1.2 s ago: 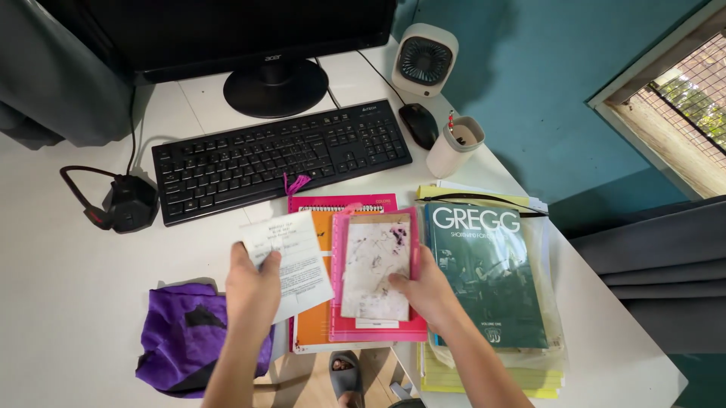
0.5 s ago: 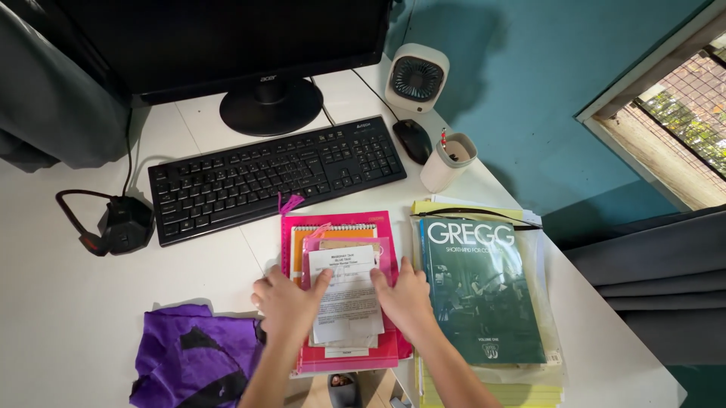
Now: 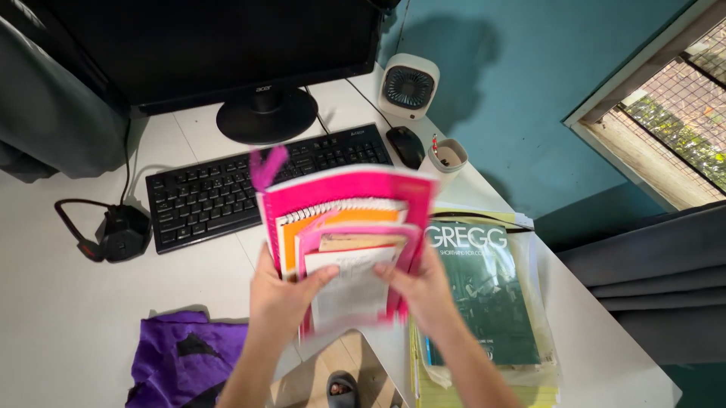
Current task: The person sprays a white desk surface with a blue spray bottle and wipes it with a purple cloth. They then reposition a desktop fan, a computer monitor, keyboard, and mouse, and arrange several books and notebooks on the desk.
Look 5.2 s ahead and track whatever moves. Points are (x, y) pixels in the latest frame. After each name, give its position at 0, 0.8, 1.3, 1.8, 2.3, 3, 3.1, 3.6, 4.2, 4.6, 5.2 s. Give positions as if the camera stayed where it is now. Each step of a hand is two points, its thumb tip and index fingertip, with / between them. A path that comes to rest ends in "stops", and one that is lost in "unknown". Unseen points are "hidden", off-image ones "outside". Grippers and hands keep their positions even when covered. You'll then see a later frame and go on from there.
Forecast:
white printed paper slip: (349, 289) (356, 278) (489, 298) (486, 297) (488, 284) (475, 286) (468, 288) (489, 290) (490, 301) (500, 299) (494, 302)
stack of pink and orange notebooks: (346, 247) (356, 224) (479, 266) (478, 262) (476, 264) (474, 271) (473, 274) (487, 274) (492, 283) (502, 282) (497, 285)
yellow-green folder with black strap: (483, 311) (483, 311) (483, 311) (483, 311) (483, 311) (483, 311) (483, 311) (483, 311) (483, 311) (483, 311) (489, 376)
left hand: (334, 268)/(308, 236) (347, 259)/(304, 234) (452, 258)/(414, 251) (445, 293)/(434, 271) (460, 290)/(440, 260) (438, 274)/(404, 259) (442, 278)/(404, 265) (469, 279)/(418, 243) (450, 278)/(417, 259) (456, 267)/(422, 245) (455, 278)/(423, 253)
right hand: (378, 267)/(389, 235) (386, 260)/(396, 230) (498, 267)/(504, 241) (492, 284)/(524, 267) (483, 266)/(510, 271) (476, 267)/(500, 259) (472, 265)/(493, 259) (522, 269)/(528, 271) (501, 284)/(529, 273) (509, 287)/(526, 276) (506, 290)/(534, 277)

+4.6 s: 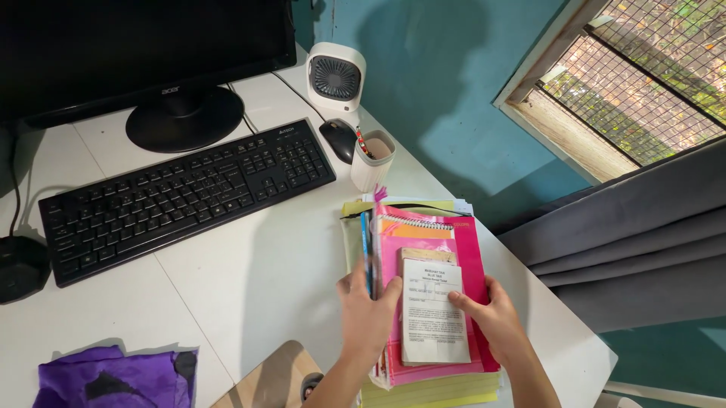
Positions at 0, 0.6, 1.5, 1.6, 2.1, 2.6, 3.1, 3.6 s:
white printed paper slip: (434, 312) (431, 315) (369, 323) (339, 321) (325, 318) (332, 329) stops
stack of pink and orange notebooks: (433, 295) (430, 297) (369, 302) (346, 302) (334, 300) (346, 315) stops
yellow-green folder with black strap: (432, 391) (434, 392) (376, 319) (348, 317) (336, 311) (350, 326) stops
stack of white papers with yellow envelopes: hidden (455, 272) (455, 272) (455, 272) (442, 295) (531, 246) (697, 326) outside
left hand: (395, 280)/(363, 260) (398, 291)/(366, 268) (342, 293)/(307, 282) (315, 291)/(295, 277) (305, 288)/(256, 244) (430, 269)/(390, 223) (476, 285)/(454, 261) (502, 331)/(484, 298)
right hand: (451, 292)/(469, 278) (449, 296)/(476, 277) (388, 305)/(418, 274) (377, 305)/(399, 274) (469, 274)/(475, 284) (580, 279)/(570, 268) (566, 336)/(573, 307) (562, 356)/(565, 330)

